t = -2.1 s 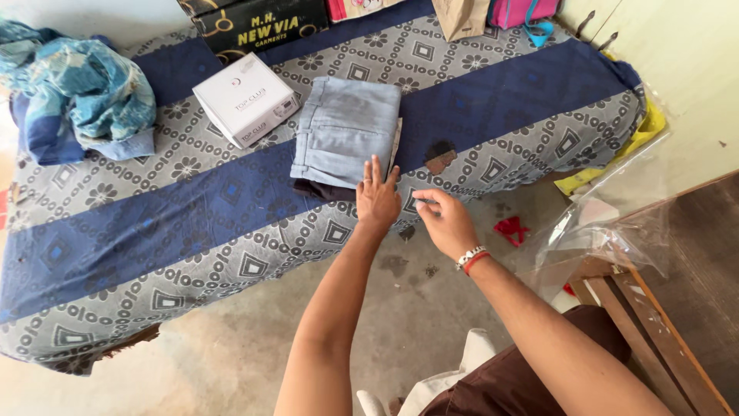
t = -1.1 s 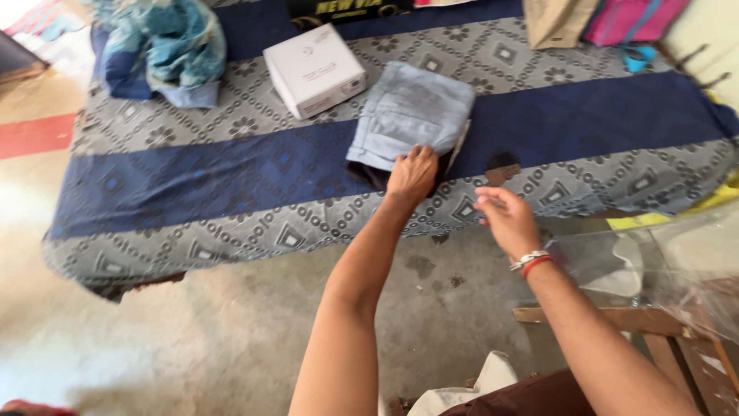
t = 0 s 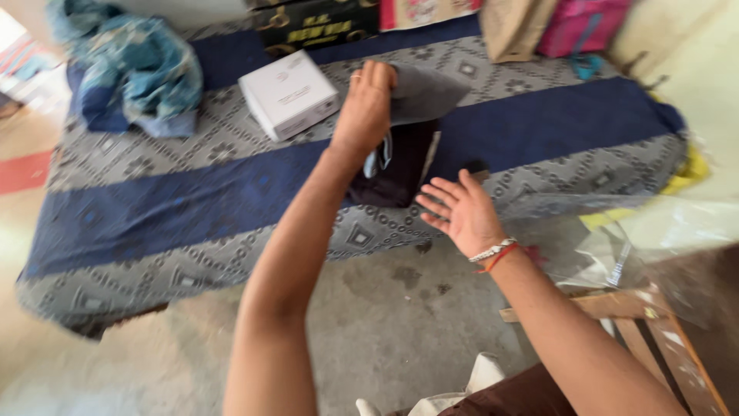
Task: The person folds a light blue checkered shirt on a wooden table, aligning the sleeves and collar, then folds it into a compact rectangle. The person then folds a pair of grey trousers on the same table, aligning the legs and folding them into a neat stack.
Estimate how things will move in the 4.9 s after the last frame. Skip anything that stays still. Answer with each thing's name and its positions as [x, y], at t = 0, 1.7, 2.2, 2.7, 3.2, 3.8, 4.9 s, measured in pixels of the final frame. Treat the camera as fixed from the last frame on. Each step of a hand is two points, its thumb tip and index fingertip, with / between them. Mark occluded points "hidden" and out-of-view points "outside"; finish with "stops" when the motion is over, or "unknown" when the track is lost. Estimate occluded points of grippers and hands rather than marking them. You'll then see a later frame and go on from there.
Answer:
grey trousers: [413, 102] hidden outside outside outside outside outside

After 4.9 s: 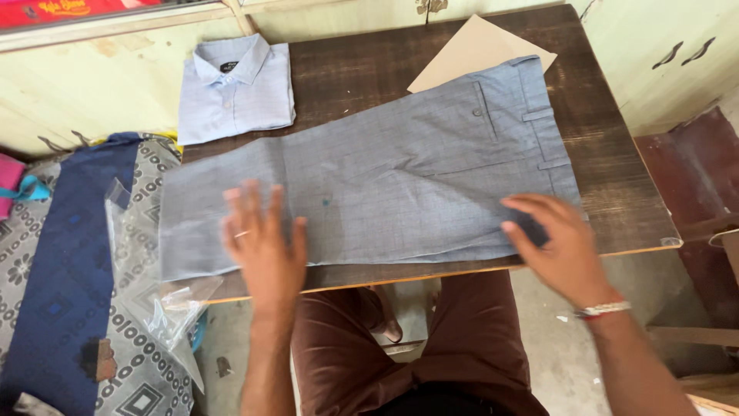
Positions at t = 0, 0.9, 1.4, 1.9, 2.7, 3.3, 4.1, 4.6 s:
tiny sticker: [327, 201] [329, 203] [373, 162] [501, 157] [680, 207] hidden hidden hidden
left hand: [297, 221]/[271, 189] [331, 225]/[303, 198] [331, 225]/[303, 198] [370, 218]/[353, 188] [600, 230]/[601, 192] [599, 230]/[606, 186] [488, 178]/[492, 168] [522, 185]/[532, 171]
right hand: [503, 229]/[504, 204] [332, 205]/[332, 200] [382, 166]/[379, 168] [509, 162]/[500, 161] [680, 212]/[681, 209] [698, 210]/[709, 194] [603, 213]/[595, 206] [520, 225]/[524, 218]

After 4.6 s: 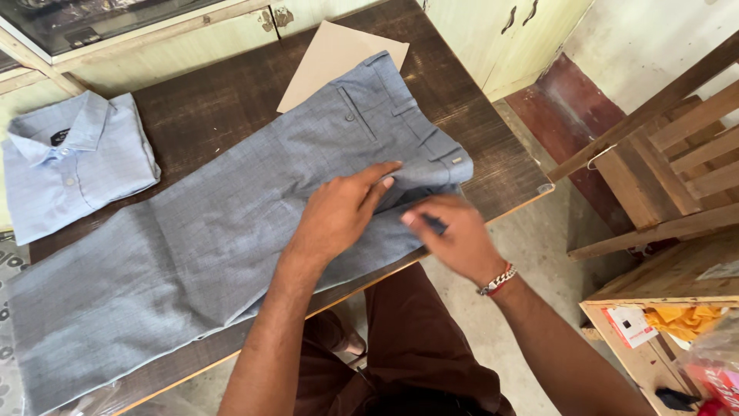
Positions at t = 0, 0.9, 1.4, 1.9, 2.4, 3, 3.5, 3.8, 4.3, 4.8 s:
grey trousers: [260, 225] [256, 220] [249, 229] [259, 228] [256, 228] [251, 226] [251, 226] [251, 226] [251, 226] [266, 206]
left hand: [389, 186]/[397, 169] [333, 242]/[345, 208] [301, 226]/[310, 203] [333, 243]/[317, 236] [347, 275]/[327, 266] [350, 247]/[304, 206] [347, 241]/[307, 207] [364, 219]/[323, 183] [456, 219]/[438, 173] [392, 174]/[381, 172]
right hand: [405, 221]/[408, 212] [453, 205]/[446, 187] [388, 211]/[379, 172] [357, 221]/[342, 205] [355, 279]/[354, 252] [336, 218]/[338, 176] [415, 149]/[429, 126] [446, 160]/[462, 157] [482, 189]/[476, 212] [480, 202]/[479, 193]

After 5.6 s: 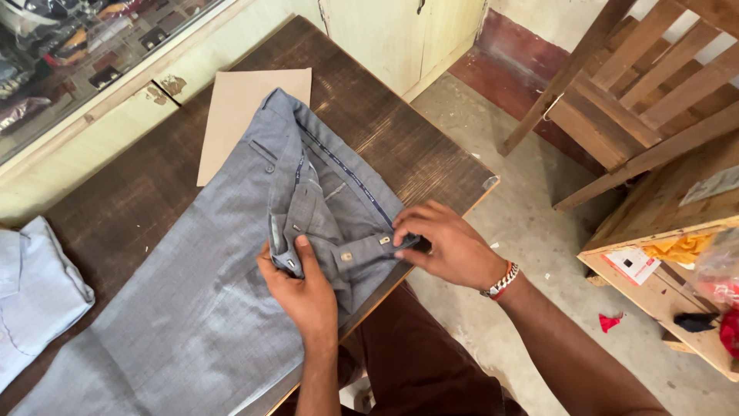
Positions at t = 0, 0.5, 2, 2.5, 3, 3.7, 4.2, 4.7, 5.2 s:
grey trousers: [208, 283] [231, 271] [269, 226] [269, 222] [272, 232] [266, 233] [237, 263] [221, 282] [212, 285]
left hand: [302, 237]/[284, 234] [318, 242]/[303, 247] unknown
right hand: [398, 256]/[402, 243] [386, 250]/[376, 205] [392, 239]/[372, 201] [391, 235]/[377, 197] [393, 236]/[385, 209] [392, 222]/[386, 197] [414, 263]/[394, 223] [391, 228]/[387, 205] [396, 209]/[405, 206]

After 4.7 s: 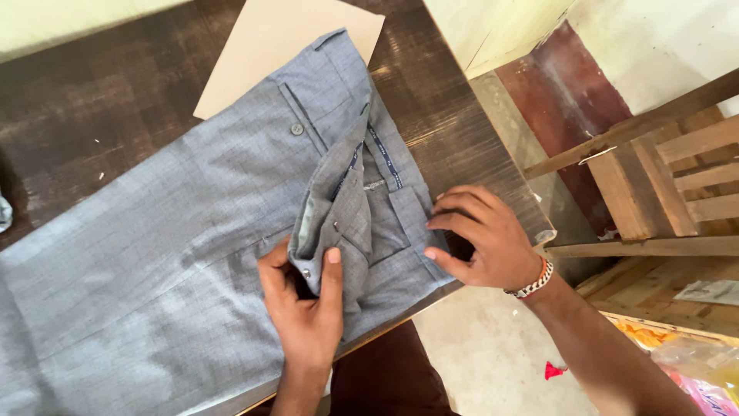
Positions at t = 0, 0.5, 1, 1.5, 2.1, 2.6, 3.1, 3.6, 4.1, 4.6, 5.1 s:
grey trousers: [208, 260] [196, 265] [196, 265] [196, 265] [121, 324] [111, 341] [123, 335] [114, 326] [97, 342] stops
left hand: [339, 255]/[302, 239] [433, 298]/[413, 241] [407, 297]/[418, 245] [331, 305]/[336, 258] [294, 299]/[307, 273] [360, 344]/[347, 306] [363, 349]/[342, 299] [374, 362]/[337, 309] [367, 403]/[350, 365] [256, 329]/[184, 275] [202, 347]/[153, 300]
right hand: [429, 251]/[435, 224] [454, 240]/[454, 231] [438, 238]/[452, 220] [412, 301]/[412, 248] [377, 299]/[362, 260] [374, 282]/[351, 260] [382, 296]/[360, 275] [416, 281]/[382, 258] [365, 343]/[335, 288] [310, 291]/[330, 223] [242, 338]/[252, 264]

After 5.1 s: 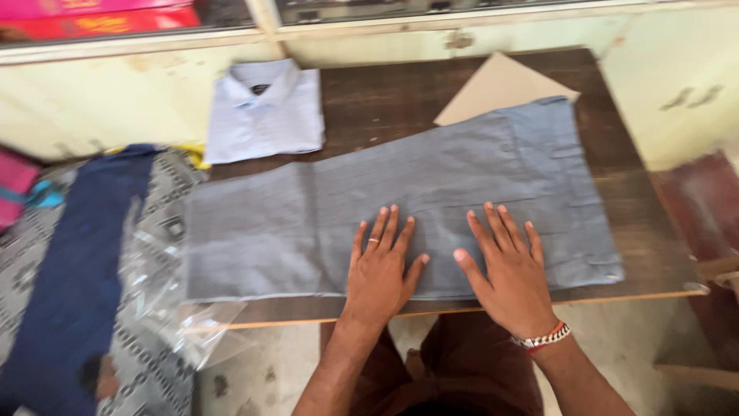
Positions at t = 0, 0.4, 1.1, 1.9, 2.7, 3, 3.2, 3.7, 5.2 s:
grey trousers: [410, 214] [410, 214] [393, 228] [463, 206] [432, 216] [437, 205] [456, 209] [460, 204] [468, 210]
left hand: [425, 257]/[407, 216] [247, 282]/[231, 264] [174, 250]/[161, 233] [385, 280]/[374, 272] [315, 287]/[288, 284] [319, 292]/[308, 276] [323, 296]/[322, 281] [321, 298]/[323, 287] [335, 279]/[334, 266]
right hand: [461, 256]/[477, 215] [370, 291]/[371, 254] [306, 304]/[310, 254] [405, 194]/[421, 145] [267, 197]/[276, 128] [380, 203]/[398, 134] [432, 226]/[452, 172] [431, 247]/[433, 219] [510, 197]/[539, 151]

